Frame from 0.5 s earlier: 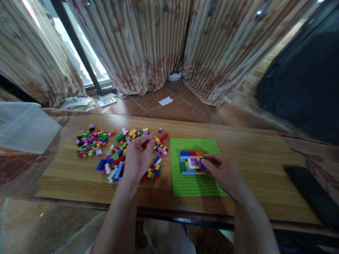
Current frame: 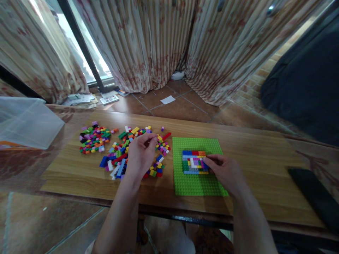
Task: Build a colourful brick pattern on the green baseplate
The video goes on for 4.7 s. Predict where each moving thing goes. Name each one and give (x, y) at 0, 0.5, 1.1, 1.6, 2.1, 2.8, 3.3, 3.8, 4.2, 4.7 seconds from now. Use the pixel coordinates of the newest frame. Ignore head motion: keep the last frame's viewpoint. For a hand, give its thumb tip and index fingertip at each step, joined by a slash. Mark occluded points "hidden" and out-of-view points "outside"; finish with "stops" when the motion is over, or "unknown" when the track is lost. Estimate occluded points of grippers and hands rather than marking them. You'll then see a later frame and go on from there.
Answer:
long red brick: (145, 176) (145, 176) (145, 176) (145, 176) (145, 176) (145, 176) (141, 175) (140, 174) (144, 171) (195, 158)
left hand: (157, 139)/(160, 138) (159, 140)/(163, 139) (156, 139)/(159, 138) (146, 136)/(149, 133) (143, 135)/(147, 132) (144, 135)/(148, 133) (143, 136)/(147, 131) (143, 135)/(147, 131) (142, 134)/(146, 132) (164, 144)/(167, 143)
right hand: (203, 157)/(203, 159) (201, 157)/(204, 163) (223, 146)/(220, 155) (174, 162)/(170, 166) (171, 165)/(168, 166) (151, 179)/(148, 175) (147, 174)/(144, 172) (147, 175)/(142, 172) (148, 172)/(145, 172) (200, 162)/(198, 159)

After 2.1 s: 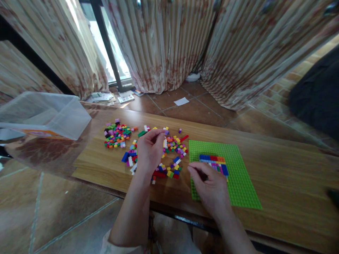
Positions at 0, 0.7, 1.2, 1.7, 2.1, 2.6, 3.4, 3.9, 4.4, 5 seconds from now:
long red brick: (160, 175) (160, 175) (157, 173) (157, 172) (161, 170) (216, 163) (219, 174) (218, 174) (218, 174) (224, 188)
left hand: (165, 134)/(168, 132) (165, 135)/(169, 133) (164, 135)/(168, 132) (165, 135)/(168, 132) (163, 134)/(167, 132) (185, 146)/(187, 145) (209, 172)/(216, 171) stops
right hand: (190, 168)/(187, 168) (169, 179)/(166, 174) (165, 174)/(161, 171) (165, 174)/(160, 171) (166, 171)/(163, 172) (223, 168)/(220, 165) (229, 174)/(226, 177) (226, 172)/(224, 175) stops

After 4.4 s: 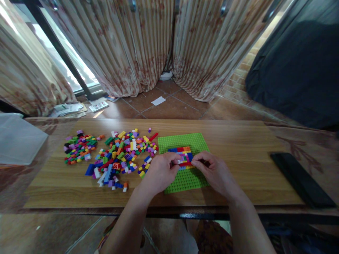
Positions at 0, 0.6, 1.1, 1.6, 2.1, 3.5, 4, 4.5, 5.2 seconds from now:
long red brick: (186, 164) (192, 176) (191, 176) (186, 165) stops
left hand: (175, 166)/(182, 165) (177, 164)/(183, 163) (174, 161)/(179, 162) (174, 162)/(179, 164) (177, 164)/(181, 166) (178, 165)/(182, 164) (154, 145)/(158, 145) (106, 137)/(108, 137) (116, 136)/(118, 136)
right hand: (192, 161)/(192, 166) (191, 160)/(191, 164) (197, 177)/(193, 177) (190, 167)/(186, 165) (191, 165)/(187, 166) (190, 159)/(193, 162) (208, 143)/(208, 149) (147, 181)/(145, 178) (148, 180)/(146, 184)

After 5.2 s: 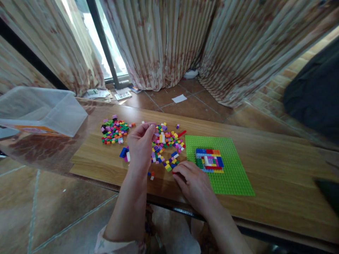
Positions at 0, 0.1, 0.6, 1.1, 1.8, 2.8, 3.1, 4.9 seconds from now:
small red brick: (174, 171) (176, 171) (227, 168) (222, 168) (224, 169) (227, 169) stops
left hand: (156, 126)/(157, 125) (159, 126)/(159, 126) (198, 149)/(201, 150) (199, 156)/(202, 157) (196, 155)/(199, 155) (199, 156)/(206, 153) (211, 170)/(219, 169) (179, 183)/(189, 182)
right hand: (175, 174)/(172, 176) (177, 173)/(173, 175) (229, 168)/(227, 169) (223, 166)/(222, 170) (225, 164)/(221, 169) (252, 155)/(241, 157) (255, 155)/(244, 156) unknown

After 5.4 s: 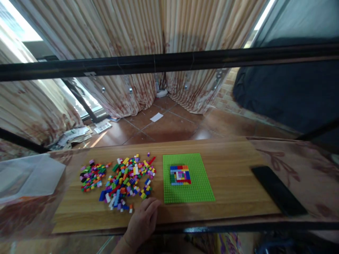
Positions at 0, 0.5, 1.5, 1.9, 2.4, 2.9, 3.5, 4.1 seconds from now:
small yellow brick: hidden hidden hidden hidden (142, 195) (142, 198) (142, 201) (146, 208)
left hand: (154, 207)/(162, 204) (161, 198)/(162, 186) (172, 168)/(171, 159) (160, 194)/(159, 179) (125, 242)/(131, 234) (129, 235)/(135, 227) (139, 209)/(141, 201) (145, 208)/(148, 207)

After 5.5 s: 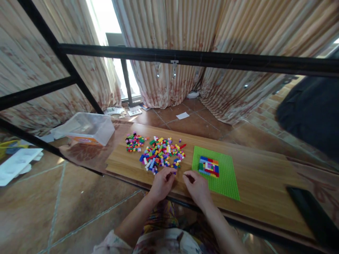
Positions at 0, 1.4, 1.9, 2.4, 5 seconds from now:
right hand: (184, 175)/(182, 177) (179, 169)/(176, 169) (174, 176)/(171, 175) (175, 175)/(173, 177) unknown

